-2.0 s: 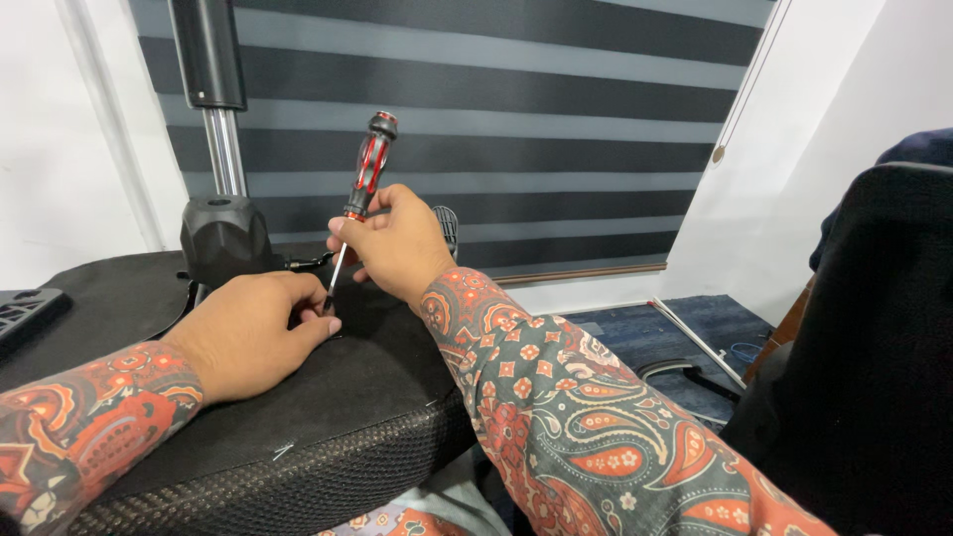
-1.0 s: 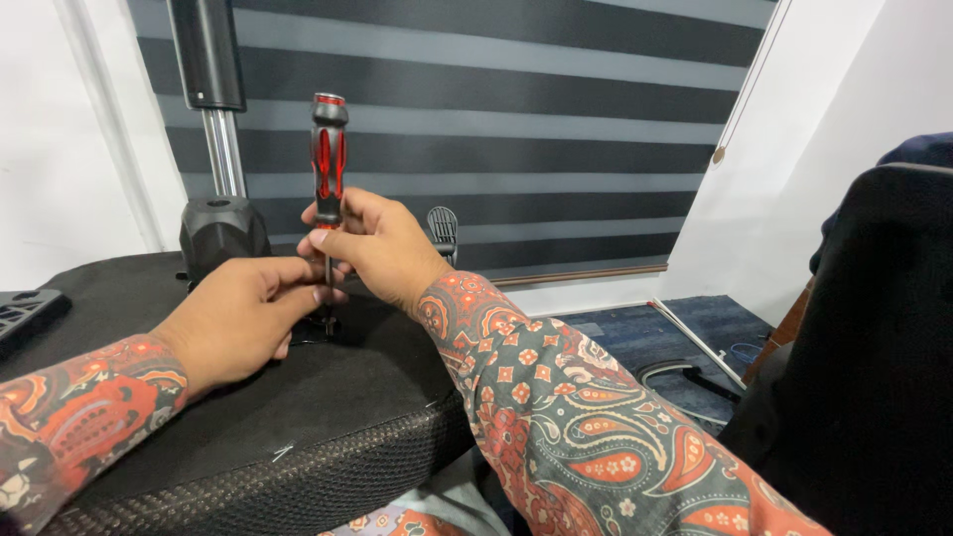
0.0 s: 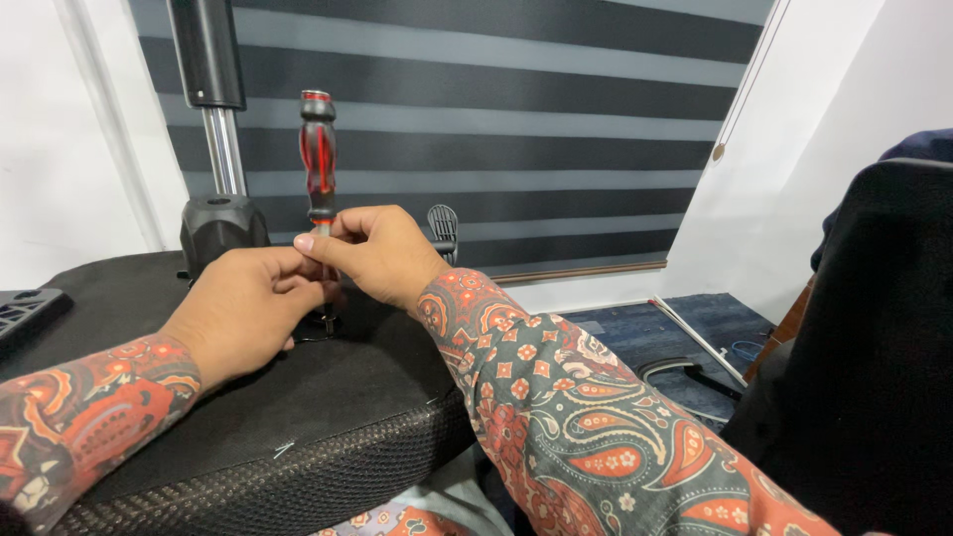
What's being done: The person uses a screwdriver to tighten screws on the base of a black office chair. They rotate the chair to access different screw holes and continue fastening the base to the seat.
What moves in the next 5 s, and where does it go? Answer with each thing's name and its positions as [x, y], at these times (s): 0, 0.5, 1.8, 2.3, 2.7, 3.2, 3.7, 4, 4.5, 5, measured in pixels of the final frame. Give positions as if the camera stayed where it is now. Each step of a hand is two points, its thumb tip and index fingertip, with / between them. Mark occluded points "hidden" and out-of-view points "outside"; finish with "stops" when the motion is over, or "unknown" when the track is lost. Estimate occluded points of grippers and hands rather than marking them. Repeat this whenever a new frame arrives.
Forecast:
red and black screwdriver: [320, 195] [316, 197] [306, 200] [310, 205] [358, 171] [383, 185] [390, 198] [387, 198] [353, 190] [136, 205]
small silver screw: [331, 325] [330, 326] [332, 328] [329, 322] [327, 317] [273, 242] [273, 285] [274, 310] [274, 350] [274, 350]
left hand: [330, 287]/[330, 291] [331, 290]/[326, 292] [336, 312]/[329, 303] [343, 330]/[331, 319] [334, 292]/[327, 294] [264, 227]/[262, 212] [322, 306]/[310, 293] [306, 346]/[312, 337] [217, 233]/[233, 244] [106, 216]/[141, 246]
right hand: [303, 241]/[317, 258] [308, 247]/[325, 254] [304, 248]/[309, 258] [305, 262]/[310, 258] [335, 221]/[339, 215] [338, 227]/[384, 180] [354, 229]/[392, 194] [352, 229]/[388, 196] [317, 215]/[347, 195] [88, 252]/[157, 201]

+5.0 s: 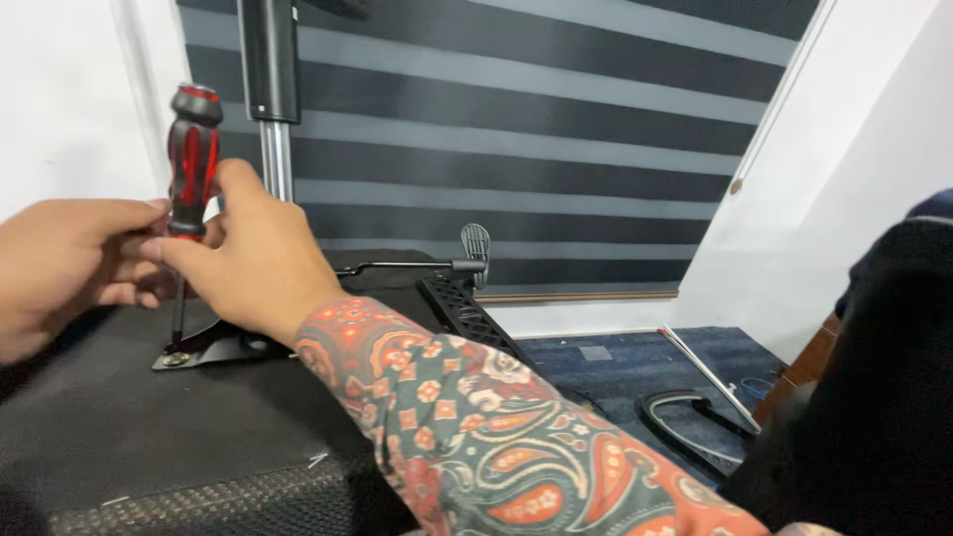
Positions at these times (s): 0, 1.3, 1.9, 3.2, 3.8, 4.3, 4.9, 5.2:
red and black screwdriver: [188, 205] [170, 228] [183, 247] [367, 216] [423, 245] [428, 249] [433, 242] [432, 235]
small silver screw: [305, 354] [305, 354] [305, 354] [305, 354] [314, 356] [364, 320] stops
left hand: [155, 213]/[183, 243] [169, 202]/[194, 225] [186, 216]/[210, 237] [282, 350]/[285, 326] [303, 357]/[306, 348] [356, 319]/[367, 304] [370, 331]/[353, 327] [375, 332]/[353, 329]
right hand: [147, 249]/[211, 204] [133, 152]/[171, 95] [135, 148]/[174, 123] [389, 137]/[399, 143] [449, 181]/[460, 190] [460, 182]/[472, 190] [471, 176]/[478, 185] [471, 169]/[476, 176]

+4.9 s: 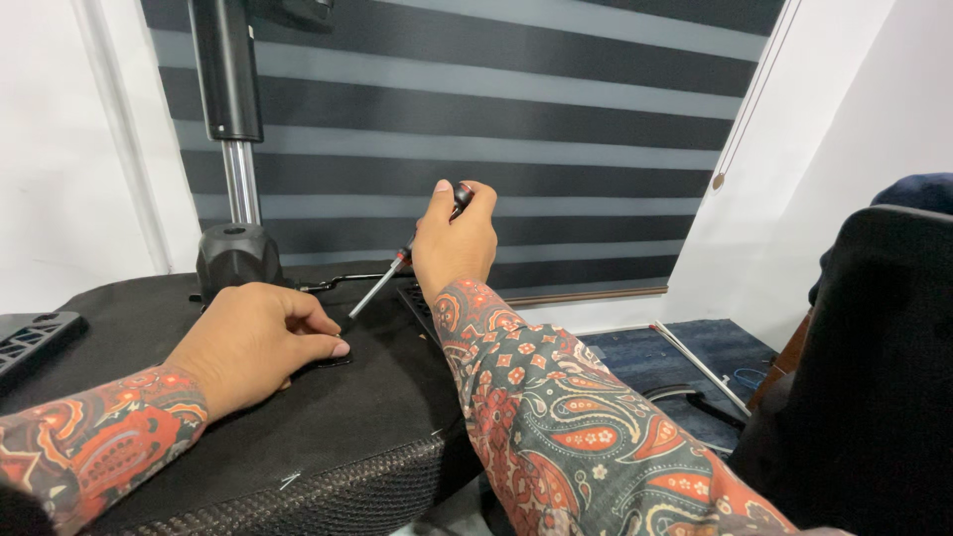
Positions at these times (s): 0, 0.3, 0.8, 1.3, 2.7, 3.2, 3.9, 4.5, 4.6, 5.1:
red and black screwdriver: [408, 253] [406, 246] [402, 241] [400, 245] [345, 222] [335, 218] [324, 223] [329, 230] [333, 230] [322, 232]
left hand: [347, 346]/[330, 343] [352, 347]/[330, 346] [341, 349]/[339, 334] [332, 346]/[330, 341] [338, 324]/[347, 314] [344, 319]/[339, 326] [338, 317]/[341, 329] [337, 320]/[340, 325] [339, 320]/[339, 323] [340, 317]/[347, 335]
right hand: [441, 185]/[451, 194] [440, 178]/[447, 184] [440, 172]/[447, 170] [439, 174]/[444, 170] [317, 163]/[349, 124] [308, 215]/[314, 216] [310, 238]/[315, 240] [299, 247]/[335, 251] [300, 248]/[331, 251] [304, 263]/[313, 268]

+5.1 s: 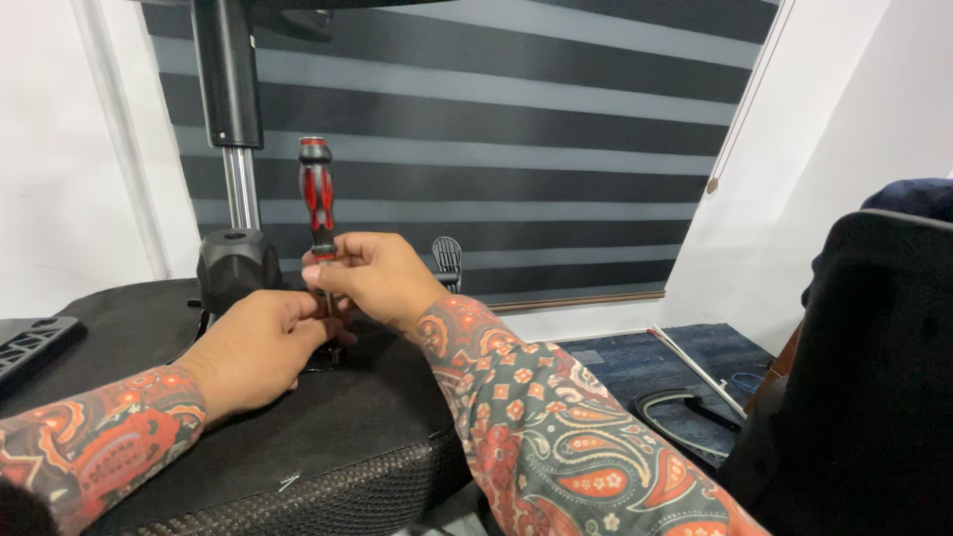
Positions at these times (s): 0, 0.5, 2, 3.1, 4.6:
right hand: [304, 267]/[312, 273] [310, 283]/[329, 298] [305, 274]/[315, 286] [314, 283]/[324, 290] [317, 293]/[323, 298]

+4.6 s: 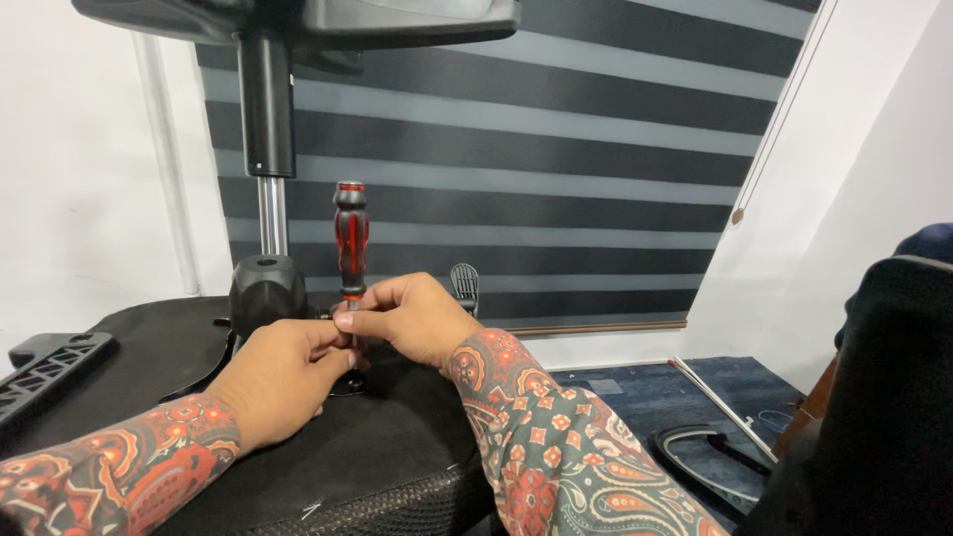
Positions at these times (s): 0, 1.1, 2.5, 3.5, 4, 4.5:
right hand: [339, 318]/[344, 323] [341, 313]/[354, 322] [350, 317]/[350, 298] [340, 286]/[343, 284] [356, 278]/[352, 264] [344, 285]/[346, 270]

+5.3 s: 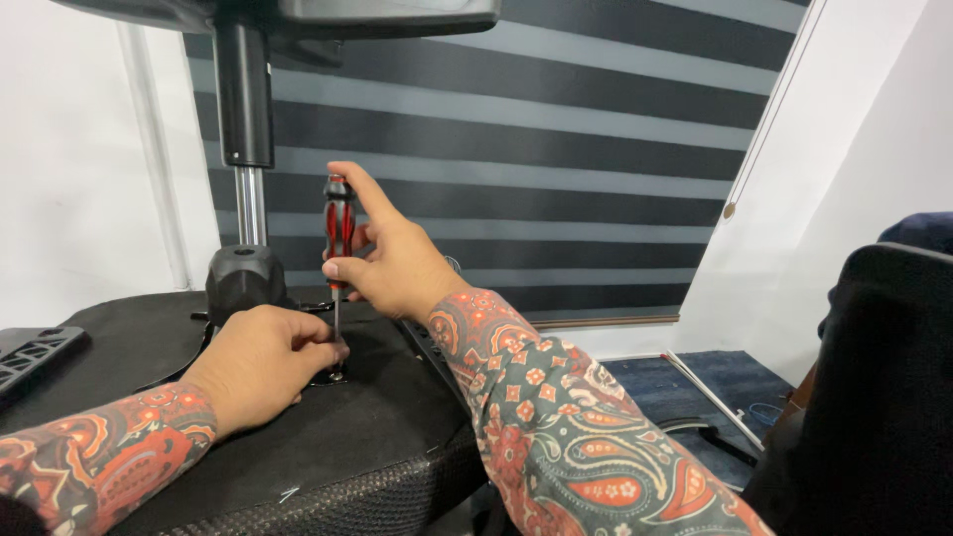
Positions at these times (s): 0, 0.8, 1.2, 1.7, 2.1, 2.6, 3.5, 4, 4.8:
left hand: [348, 349]/[332, 366] [344, 342]/[345, 344] [348, 342]/[344, 336] [343, 333]/[348, 354] [342, 333]/[351, 351] [348, 334]/[352, 347] [351, 341]/[353, 337] [346, 334]/[350, 350] [346, 339]/[346, 351]
right hand: [331, 269]/[335, 164] [336, 260]/[334, 165] [333, 273]/[332, 162] [336, 272]/[352, 163] [335, 270]/[351, 165] [369, 140]/[327, 197] [362, 160]/[336, 206] [338, 157]/[337, 195] [332, 163]/[328, 200]

